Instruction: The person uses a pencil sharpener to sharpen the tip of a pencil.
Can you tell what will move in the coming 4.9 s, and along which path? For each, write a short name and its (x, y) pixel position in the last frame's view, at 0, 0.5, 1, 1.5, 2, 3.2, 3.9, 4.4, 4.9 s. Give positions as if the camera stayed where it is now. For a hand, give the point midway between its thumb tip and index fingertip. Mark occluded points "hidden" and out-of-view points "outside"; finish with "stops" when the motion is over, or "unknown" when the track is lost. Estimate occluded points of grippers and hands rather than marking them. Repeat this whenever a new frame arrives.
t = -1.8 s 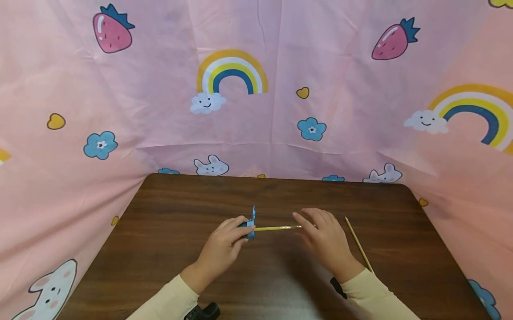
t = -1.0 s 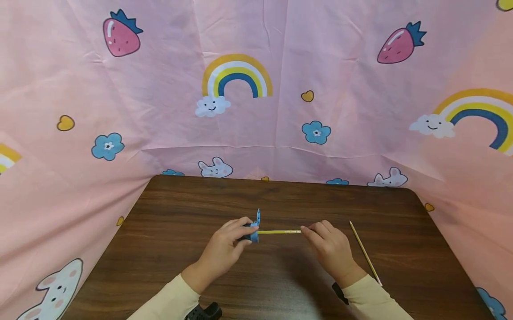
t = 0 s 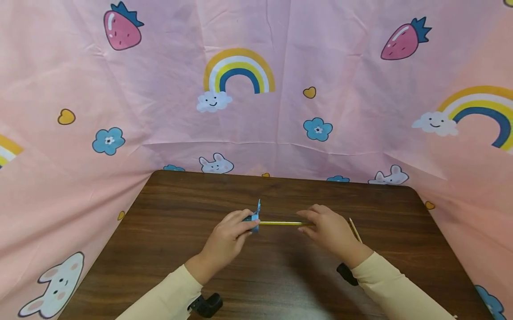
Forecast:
blue pencil sharpener: (253, 221) (253, 226) (251, 233) (257, 235) (252, 226) (256, 233) (247, 225) (250, 231) (253, 234)
yellow pencil: (279, 223) (279, 226) (277, 231) (282, 244) (277, 227) (281, 240) (273, 225) (277, 230) (279, 241)
left hand: (248, 227) (247, 230) (245, 235) (250, 240) (247, 231) (250, 237) (243, 229) (244, 233) (246, 239)
right hand: (290, 223) (293, 221) (292, 228) (294, 251) (288, 226) (291, 247) (286, 223) (294, 225) (290, 246)

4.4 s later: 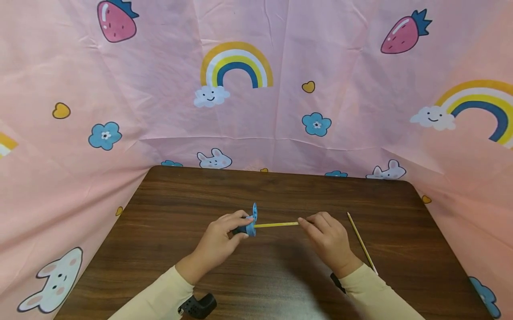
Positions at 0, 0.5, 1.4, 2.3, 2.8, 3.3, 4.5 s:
blue pencil sharpener: (248, 227) (251, 229) (245, 226) (250, 227) (247, 223) (244, 218) (251, 226)
yellow pencil: (276, 225) (277, 236) (271, 224) (276, 232) (273, 225) (269, 218) (279, 230)
right hand: (292, 221) (289, 241) (287, 221) (285, 236) (282, 231) (287, 217) (289, 235)

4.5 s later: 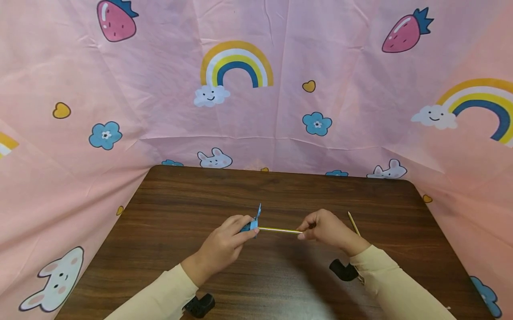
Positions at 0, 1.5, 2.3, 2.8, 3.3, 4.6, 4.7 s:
right hand: (289, 235) (293, 219) (290, 233) (289, 218) (292, 222) (291, 241) (291, 238)

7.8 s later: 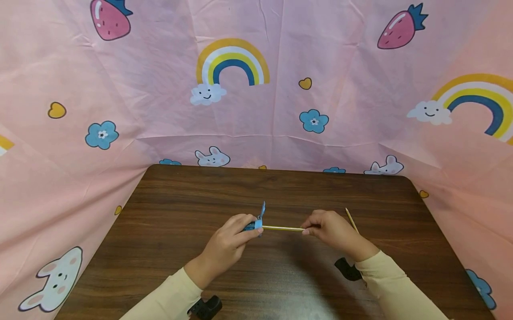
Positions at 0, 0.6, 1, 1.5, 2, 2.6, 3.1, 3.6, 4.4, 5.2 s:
blue pencil sharpener: (256, 226) (242, 218) (239, 217) (237, 217) (237, 216) (236, 216) (237, 216) stops
yellow pencil: (283, 228) (293, 214) (297, 213) (304, 214) (311, 212) (320, 213) (326, 215) (330, 220) (336, 230) (335, 232)
left hand: (250, 231) (238, 224) stops
right hand: (294, 232) (305, 224) (307, 224) (312, 225) (316, 227) (320, 229) (325, 231) (328, 234) (331, 239) (330, 241)

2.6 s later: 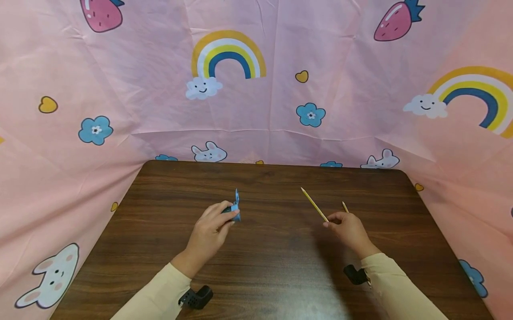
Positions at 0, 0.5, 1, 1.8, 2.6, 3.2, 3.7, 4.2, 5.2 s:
yellow pencil: (317, 207) (323, 209) (327, 214) (333, 224) (332, 226) stops
right hand: (317, 223) (322, 225) (325, 228) (328, 233) (327, 235) (331, 227) (342, 225) (346, 228) (349, 236)

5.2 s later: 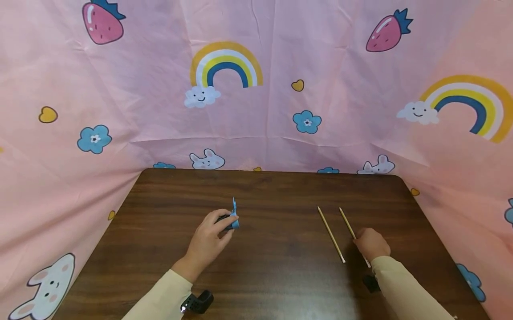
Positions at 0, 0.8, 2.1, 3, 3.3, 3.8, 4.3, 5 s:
blue pencil sharpener: (232, 220) (233, 222) (236, 222) (239, 221) (240, 224) (243, 226) stops
yellow pencil: (355, 237) (354, 224) (323, 212) (294, 220) (286, 222) (277, 224) stops
left hand: (228, 224) (230, 225) (232, 225) (234, 225) (235, 226) (238, 228) (242, 231) (243, 232)
right hand: (347, 241) (348, 231) (327, 220) (302, 224) (295, 223) (287, 222) (284, 224) (282, 225)

